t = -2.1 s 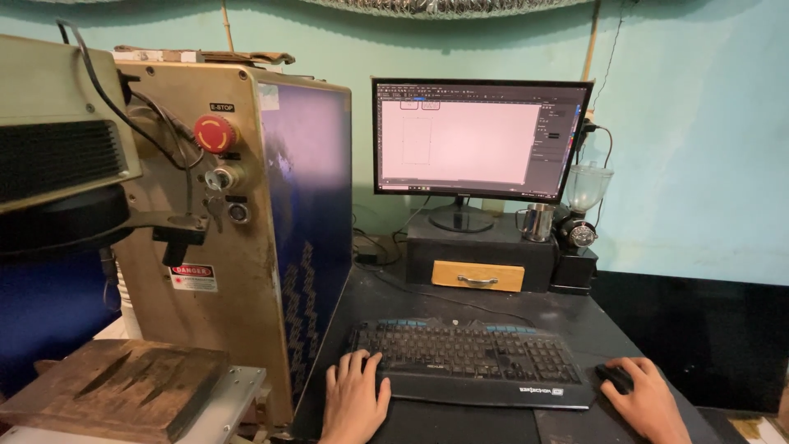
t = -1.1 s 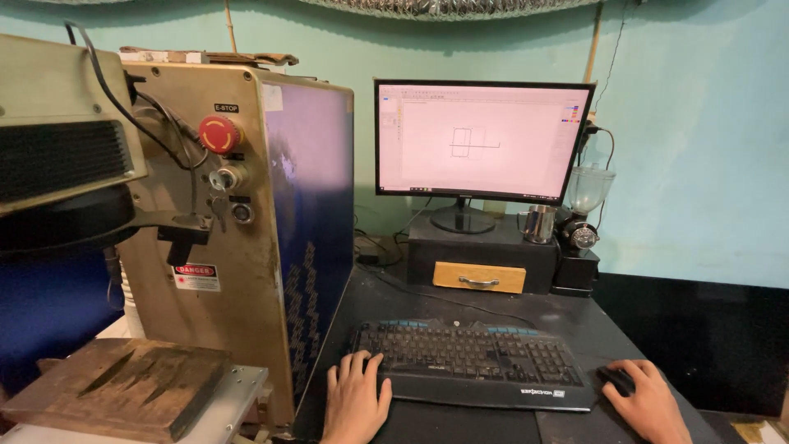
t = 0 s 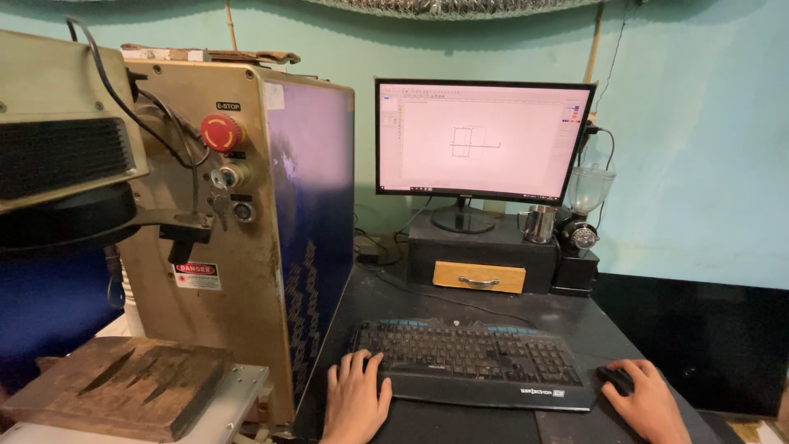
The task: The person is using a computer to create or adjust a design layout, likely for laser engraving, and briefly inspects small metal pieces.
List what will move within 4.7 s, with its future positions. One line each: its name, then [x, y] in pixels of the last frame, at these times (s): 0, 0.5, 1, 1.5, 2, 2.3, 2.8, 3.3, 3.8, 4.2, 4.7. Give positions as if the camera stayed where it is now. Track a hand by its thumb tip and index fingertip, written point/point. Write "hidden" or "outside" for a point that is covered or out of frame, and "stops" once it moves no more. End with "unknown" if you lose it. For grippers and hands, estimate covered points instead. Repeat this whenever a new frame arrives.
left hand: [389, 377]/[381, 355] [389, 378]/[381, 355] [389, 377]/[381, 356] [389, 377]/[381, 356] [389, 377]/[381, 356] [389, 376]/[381, 356] [389, 377]/[381, 356] [390, 377]/[384, 356] [477, 392]/[491, 369] [498, 391]/[518, 373] [501, 394]/[524, 377]

